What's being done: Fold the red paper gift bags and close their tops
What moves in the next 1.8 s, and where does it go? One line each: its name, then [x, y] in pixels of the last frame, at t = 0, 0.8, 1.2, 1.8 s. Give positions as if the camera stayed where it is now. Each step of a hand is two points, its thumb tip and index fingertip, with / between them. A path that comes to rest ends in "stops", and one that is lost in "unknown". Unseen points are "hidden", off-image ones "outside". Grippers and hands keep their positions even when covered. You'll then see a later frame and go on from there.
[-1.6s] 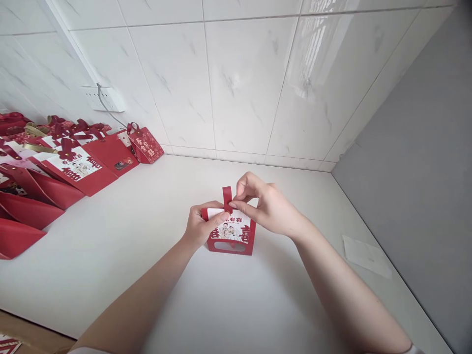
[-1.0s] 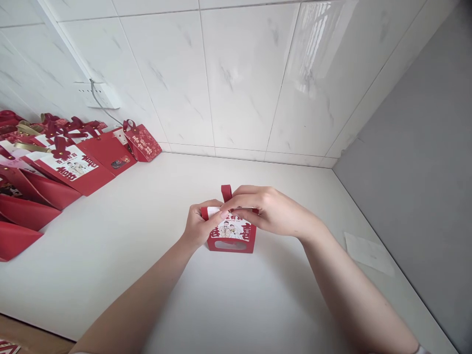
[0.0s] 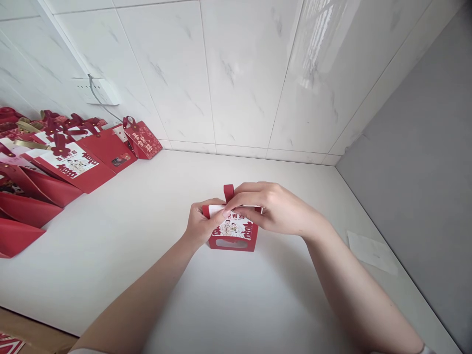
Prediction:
left hand: [231, 217]/[229, 215] [230, 211]/[230, 215] [229, 211]/[230, 213] [220, 208]/[229, 208]
right hand: [242, 208]/[226, 214] [243, 215]/[234, 214] [246, 211]/[237, 207] [251, 205]/[235, 189]

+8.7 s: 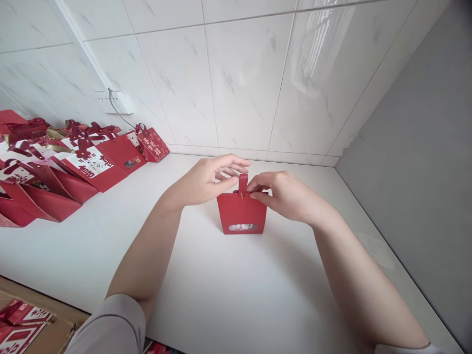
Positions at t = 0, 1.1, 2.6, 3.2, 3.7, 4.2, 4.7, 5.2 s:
plain red gift bag with window and loop handle: [243, 211] [246, 209] [238, 184] [236, 198] [244, 193] [244, 183] [233, 176] [232, 177]
left hand: [239, 181]/[251, 170] [246, 192]/[241, 198] [224, 187]/[230, 183] [221, 182]/[232, 186] [234, 207]/[236, 208] [231, 194]/[232, 194] [226, 189]/[228, 193] [236, 197]/[235, 195]
right hand: [259, 193]/[249, 198] [249, 187]/[255, 197] [251, 184]/[244, 180] [257, 178]/[243, 181] [259, 179]/[242, 181] [254, 185]/[244, 191] [263, 176]/[248, 173] [255, 174]/[251, 165]

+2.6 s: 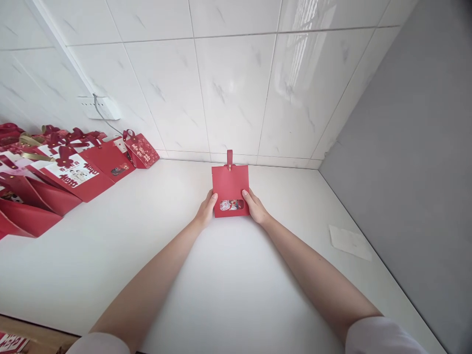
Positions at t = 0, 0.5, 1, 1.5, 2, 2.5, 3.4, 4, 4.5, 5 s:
plain red gift bag with window and loop handle: [231, 190] [229, 203] [237, 199] [236, 188] [225, 182] [224, 184] [263, 179] [217, 177] [219, 177] [225, 188]
left hand: [217, 193]/[223, 189] [214, 188]/[224, 192] [227, 213]/[230, 214] [224, 200]/[225, 200] [220, 195]/[222, 198] [229, 202]/[228, 201] [235, 208]/[234, 211] [212, 190]/[225, 187] [206, 188]/[204, 182] [224, 197]/[224, 181]
right hand: [243, 189]/[237, 186] [249, 183]/[235, 186] [250, 185]/[235, 187] [246, 190]/[237, 197] [255, 181]/[240, 179] [247, 180]/[243, 172] [273, 175]/[272, 152] [228, 194]/[237, 174] [235, 192]/[230, 188] [233, 195]/[232, 180]

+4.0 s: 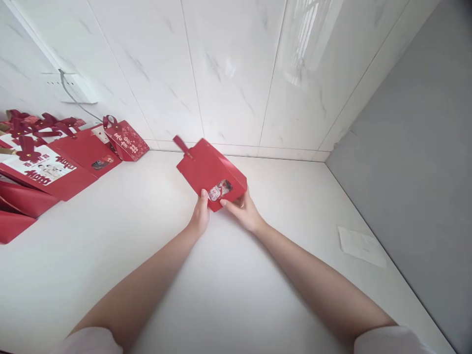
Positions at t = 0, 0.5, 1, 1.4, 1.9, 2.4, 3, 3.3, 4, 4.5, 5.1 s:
plain red gift bag with window and loop handle: [212, 174] [215, 173] [222, 188] [223, 185] [222, 185] [223, 184] [223, 184] [223, 184] [224, 187] stops
left hand: [206, 190]/[222, 184] [200, 186]/[198, 178] [221, 199]/[221, 178] [222, 199]/[214, 177] [221, 198]/[212, 177] [209, 188]/[211, 178] [203, 188]/[212, 180] [201, 188]/[211, 183] [203, 190]/[211, 186] [204, 191]/[212, 186] [208, 193]/[213, 186]
right hand: [225, 196]/[236, 170] [234, 192]/[227, 187] [232, 196]/[230, 177] [233, 196]/[227, 179] [233, 196]/[225, 180] [238, 189]/[238, 177] [244, 186]/[238, 181] [244, 186]/[238, 183] [246, 187]/[239, 185] [247, 185]/[237, 187] [249, 186]/[239, 190]

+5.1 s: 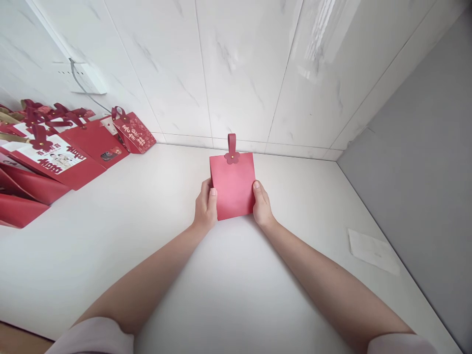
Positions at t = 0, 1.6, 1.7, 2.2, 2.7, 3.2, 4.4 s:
plain red gift bag with window and loop handle: [233, 185] [241, 177] [241, 176] [240, 174] [240, 176] [241, 175] [226, 180]
left hand: [214, 188]/[219, 180] [236, 208]/[233, 179] [236, 204]/[232, 178] [223, 192]/[222, 176] [228, 195]/[225, 177] [229, 196]/[224, 180] [226, 193]/[223, 204]
right hand: [256, 182]/[245, 186] [259, 178]/[236, 174] [259, 178]/[235, 176] [249, 182]/[238, 176] [241, 189]/[239, 176] [238, 193]/[242, 176] [238, 194]/[241, 172]

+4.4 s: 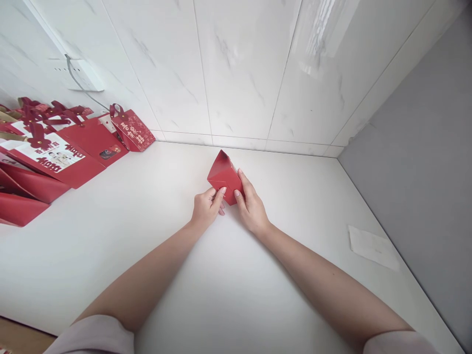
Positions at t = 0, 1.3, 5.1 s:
plain red gift bag with window and loop handle: [225, 177] [208, 196] hidden
left hand: [226, 190]/[222, 202] [174, 157]/[190, 170] unknown
right hand: [237, 192]/[240, 169] [256, 179]/[247, 179] [235, 201]/[236, 192]

